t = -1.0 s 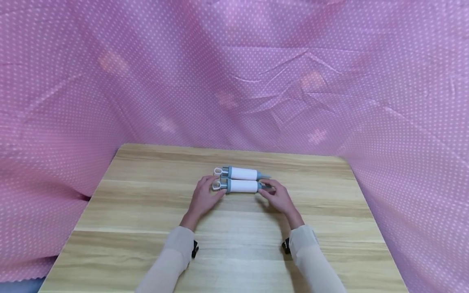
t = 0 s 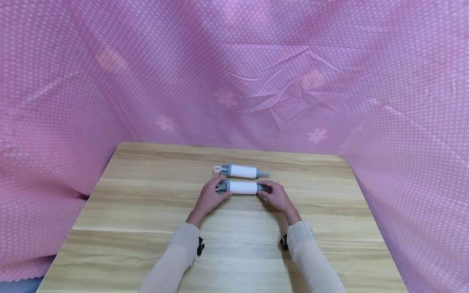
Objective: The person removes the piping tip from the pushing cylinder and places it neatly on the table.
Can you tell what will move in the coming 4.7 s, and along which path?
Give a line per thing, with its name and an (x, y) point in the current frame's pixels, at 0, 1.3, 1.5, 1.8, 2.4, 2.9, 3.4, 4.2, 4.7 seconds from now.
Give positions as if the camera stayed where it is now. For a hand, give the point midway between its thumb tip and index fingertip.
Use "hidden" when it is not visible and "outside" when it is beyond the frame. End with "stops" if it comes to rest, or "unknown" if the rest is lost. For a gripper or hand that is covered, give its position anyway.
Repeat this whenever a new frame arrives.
left hand: (227, 185) (224, 184) (224, 183) (223, 183) (223, 182) (221, 180) (220, 179) stops

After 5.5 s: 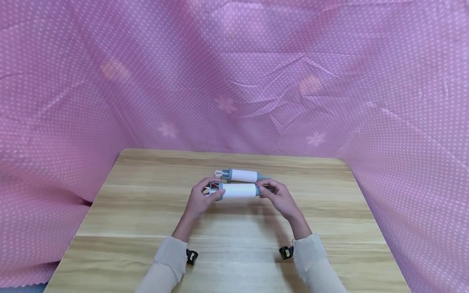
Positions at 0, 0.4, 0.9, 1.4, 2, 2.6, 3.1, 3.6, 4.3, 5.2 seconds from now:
white piping cylinder with blue handle: (235, 190) (235, 189) (235, 190) (234, 190) (231, 190) (230, 188) (233, 193) (229, 194) (223, 192) (216, 198)
left hand: (219, 185) (219, 185) (219, 185) (218, 185) (218, 184) (217, 183) (217, 185) (215, 185) (206, 186) (201, 191)

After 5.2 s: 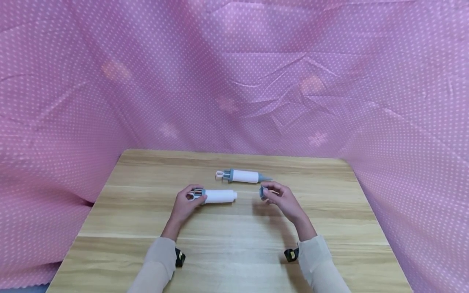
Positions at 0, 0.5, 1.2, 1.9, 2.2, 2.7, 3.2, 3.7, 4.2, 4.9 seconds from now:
white piping cylinder with blue handle: (215, 196) (214, 196) (215, 195) (206, 196) stops
blue coupler ring: (262, 192) (261, 193) (262, 192) (262, 190) (261, 190) (259, 190) (258, 187) (254, 189) (250, 190) (246, 193)
left hand: (202, 191) (200, 191) (200, 190) (201, 183) (203, 182) (211, 180) (222, 182) (228, 184) (234, 186) (239, 190)
right hand: (259, 188) (259, 188) (259, 188) (260, 187) (259, 186) (256, 186) (255, 184) (251, 185) (247, 187) (243, 191)

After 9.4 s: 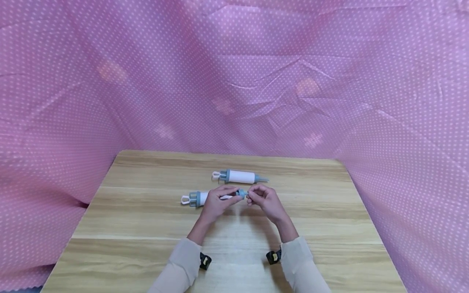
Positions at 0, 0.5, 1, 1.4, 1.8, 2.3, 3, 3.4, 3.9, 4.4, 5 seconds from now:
long blue piping tip: (245, 194) (239, 195) (239, 194) (238, 195) (237, 194) (238, 194) (242, 192) (244, 191) (252, 192) (257, 195) (256, 197)
blue coupler ring: (242, 193) (243, 194) (244, 194) (244, 194) (244, 193) (245, 192) (252, 190) (259, 191) (264, 191) (269, 193) (269, 195)
left hand: (237, 192) (238, 193) (238, 193) (239, 192) (239, 192) (240, 192) (240, 189) (242, 189) (244, 191) (250, 194) (250, 195)
right hand: (245, 193) (245, 194) (245, 194) (244, 194) (244, 191) (241, 191) (250, 189) (255, 189) (259, 190) (264, 191) (264, 194)

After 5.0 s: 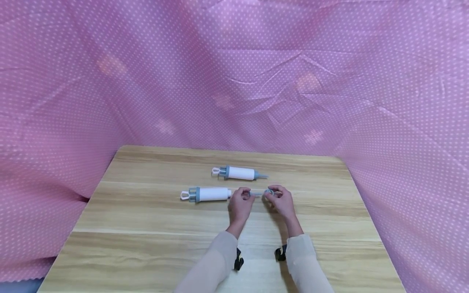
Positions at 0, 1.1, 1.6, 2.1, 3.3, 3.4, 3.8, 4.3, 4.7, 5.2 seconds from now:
left hand: (249, 192) (249, 190) (248, 191) (250, 190) (222, 163) (220, 162) (222, 167) stops
right hand: (264, 191) (261, 190) (260, 193) (263, 191) (261, 172) (259, 171) (255, 171) stops

